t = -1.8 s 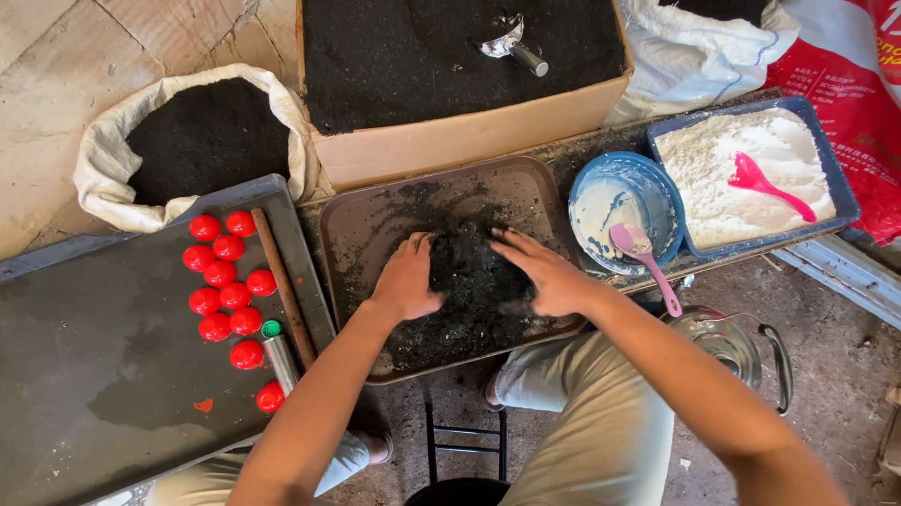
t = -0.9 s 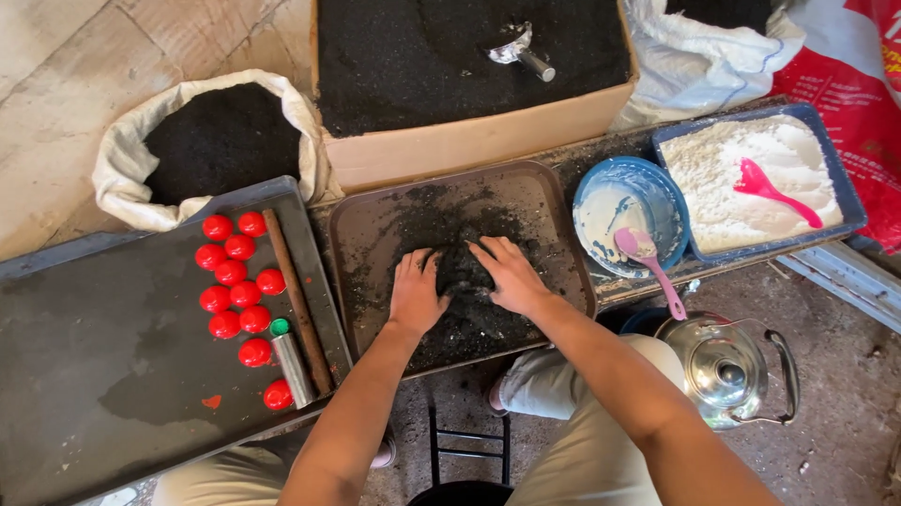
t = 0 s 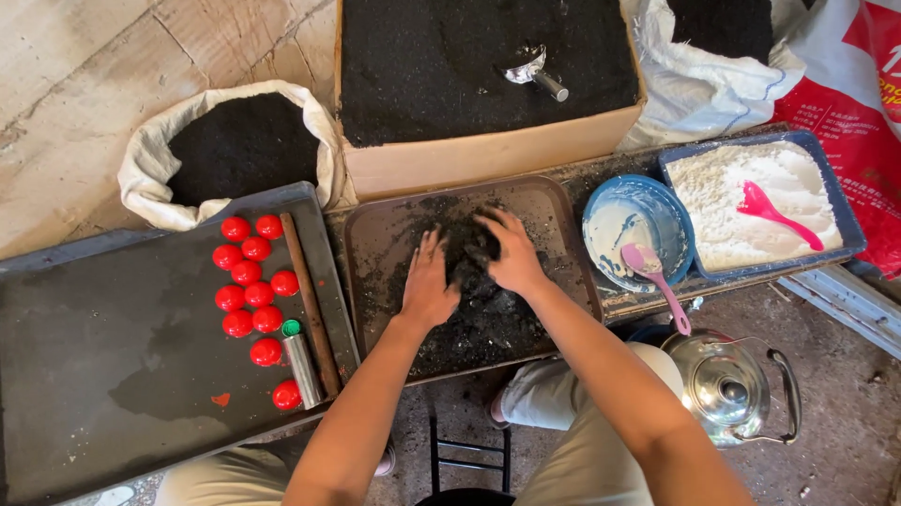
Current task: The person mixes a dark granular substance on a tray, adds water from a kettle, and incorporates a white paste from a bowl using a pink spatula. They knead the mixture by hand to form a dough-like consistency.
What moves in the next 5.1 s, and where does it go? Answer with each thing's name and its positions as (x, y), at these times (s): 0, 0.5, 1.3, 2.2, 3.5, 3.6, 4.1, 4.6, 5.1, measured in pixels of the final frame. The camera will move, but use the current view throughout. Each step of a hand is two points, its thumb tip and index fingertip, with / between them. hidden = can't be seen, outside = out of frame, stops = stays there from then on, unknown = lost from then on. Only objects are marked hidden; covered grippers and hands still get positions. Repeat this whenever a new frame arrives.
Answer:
black granular mixture: (472, 278) (468, 294) (466, 288) (461, 288) (461, 289) (460, 293) (452, 289) (478, 295) (456, 289)
left hand: (459, 277)/(448, 237) (458, 323)/(453, 262) (450, 300)/(447, 266) (447, 292)/(438, 259) (445, 309)/(444, 267) (443, 305)/(444, 266) (436, 297)/(426, 254) (452, 299)/(452, 262) (445, 290)/(416, 242)
right hand: (485, 257)/(472, 213) (482, 296)/(459, 244) (473, 274)/(479, 266) (474, 295)/(475, 255) (483, 311)/(462, 246) (482, 312)/(460, 248) (473, 279)/(467, 257) (500, 274)/(493, 248) (463, 271)/(482, 233)

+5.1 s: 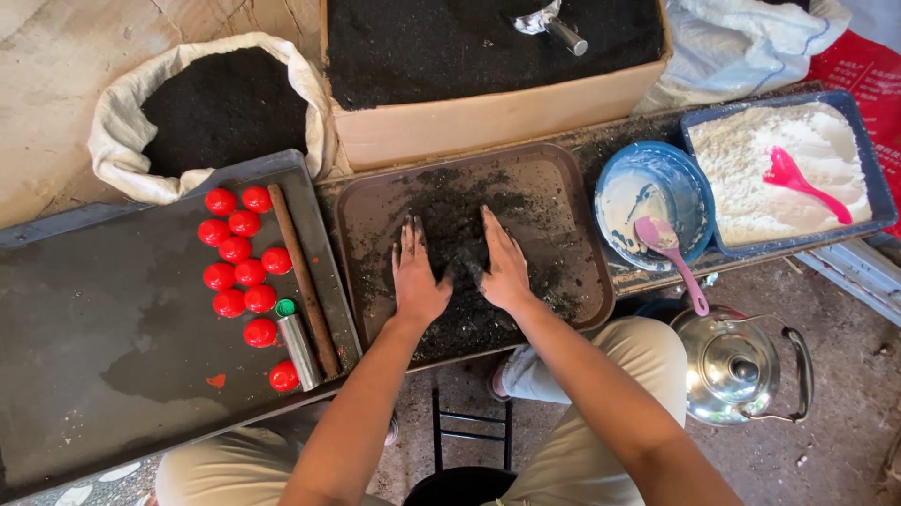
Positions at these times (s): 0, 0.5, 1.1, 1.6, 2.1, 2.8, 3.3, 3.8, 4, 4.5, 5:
black granular mixture: (460, 270) (461, 275) (469, 268) (462, 263) (470, 273) (478, 274) (477, 280) (470, 282) (468, 287) (457, 280) (463, 279)
left hand: (448, 270)/(417, 219) (446, 267)/(440, 246) (422, 265)/(389, 243) (447, 228)/(428, 199) (429, 264)/(420, 241) (442, 323)/(403, 276) (402, 351)/(408, 277) (415, 347)/(411, 276) (419, 353)/(413, 284) (448, 329)/(416, 265) (460, 337)/(425, 270)
right hand: (468, 251)/(488, 210) (479, 262)/(471, 236) (485, 224)/(484, 203) (449, 219)/(439, 200) (490, 246)/(486, 222) (535, 275)/(540, 233) (567, 310)/(526, 249) (550, 312)/(515, 246) (542, 323)/(502, 256) (501, 312)/(479, 248) (512, 309)/(483, 250)

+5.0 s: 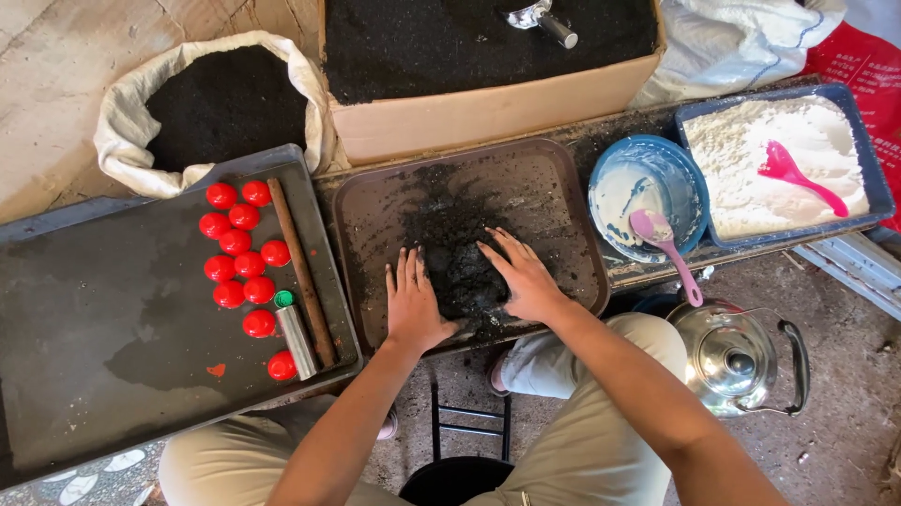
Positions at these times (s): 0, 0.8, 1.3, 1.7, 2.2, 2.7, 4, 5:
left hand: (456, 327)/(421, 261) (417, 314)/(413, 250) (428, 287)/(421, 238) (428, 283)/(416, 243) (422, 294)/(414, 240) (444, 251)/(432, 219) (430, 258)/(432, 237) (435, 313)/(431, 242)
right hand: (507, 300)/(478, 242) (535, 278)/(499, 226) (517, 276)/(496, 238) (505, 277)/(498, 252) (498, 246)/(473, 220) (470, 250)/(456, 201) (482, 277)/(460, 228) (485, 275)/(481, 206)

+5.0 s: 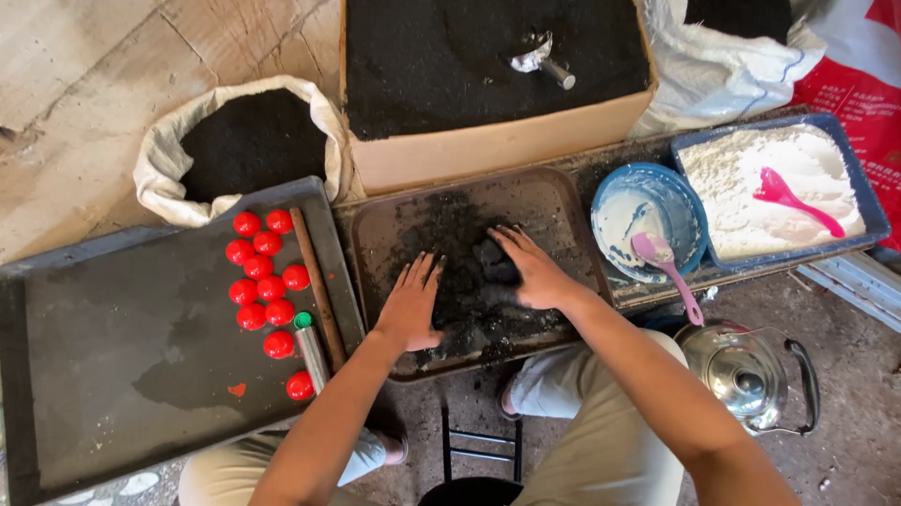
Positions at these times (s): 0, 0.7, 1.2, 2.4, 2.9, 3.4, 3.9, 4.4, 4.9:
left hand: (445, 334)/(441, 266) (440, 297)/(438, 267) (445, 298)/(434, 253) (442, 299)/(451, 265) (459, 296)/(454, 275) (470, 304)/(467, 256) (451, 281)/(436, 252) (454, 284)/(447, 271) (454, 299)/(447, 257)
right hand: (493, 297)/(488, 231) (481, 292)/(468, 255) (489, 293)/(479, 255) (493, 300)/(470, 256) (502, 281)/(500, 258) (497, 286)/(487, 249) (486, 289)/(470, 238) (486, 289)/(481, 264) (514, 293)/(502, 256)

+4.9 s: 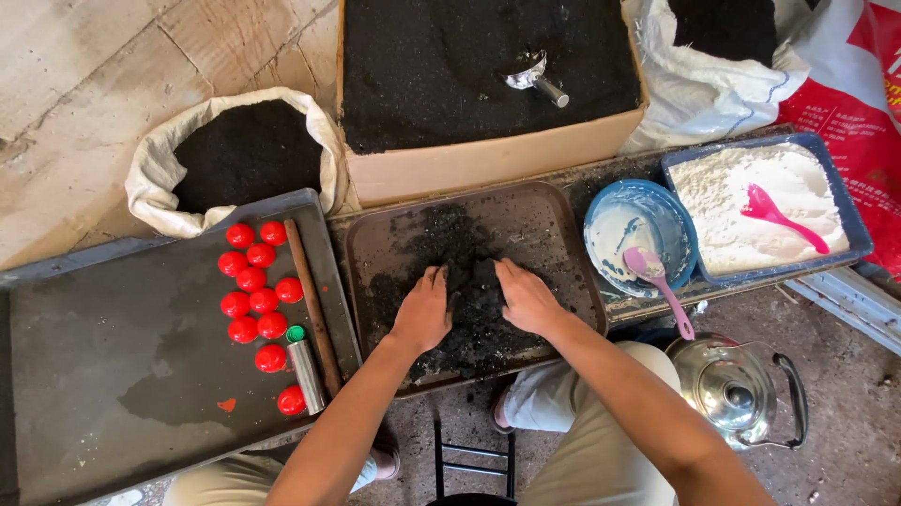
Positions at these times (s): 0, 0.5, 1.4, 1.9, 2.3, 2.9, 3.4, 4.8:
left hand: (448, 310)/(441, 267) (445, 293)/(439, 285) (423, 258)/(392, 240) (448, 238)/(448, 224) (443, 306)/(439, 285) (465, 337)/(443, 271) (452, 324)/(452, 287) (423, 305)/(414, 302)
right hand: (508, 304)/(497, 267) (502, 288)/(497, 268) (488, 229)/(484, 214) (453, 237)/(442, 222) (502, 280)/(496, 259) (498, 320)/(473, 255) (487, 317)/(466, 269) (509, 295)/(506, 268)

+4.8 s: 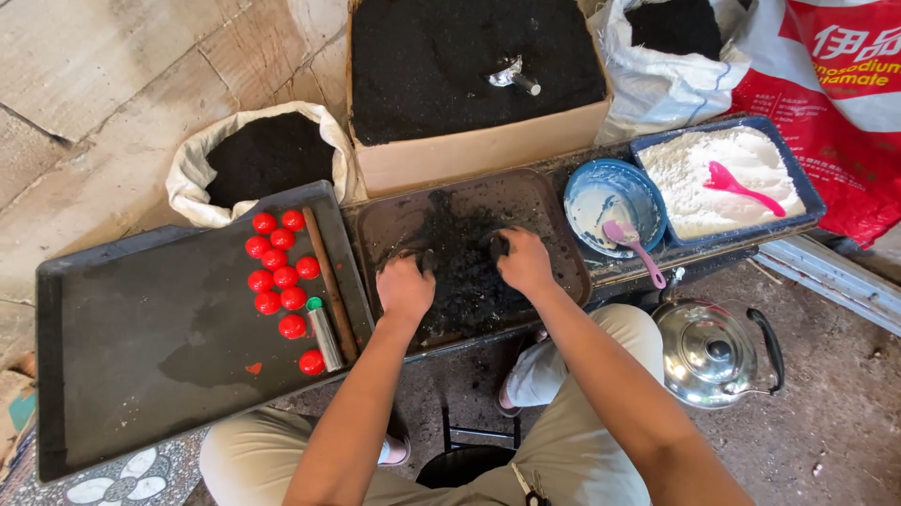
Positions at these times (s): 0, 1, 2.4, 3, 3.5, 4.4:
left hand: (426, 275)/(418, 274) (456, 269)/(432, 245) (464, 267)/(453, 268) (439, 264)/(440, 279) (448, 266)/(441, 273) (454, 260)/(419, 242)
right hand: (502, 257)/(498, 236) (499, 269)/(503, 233) (487, 268)/(495, 225) (493, 276)/(490, 274) (493, 273)/(487, 272) (578, 264)/(582, 244)

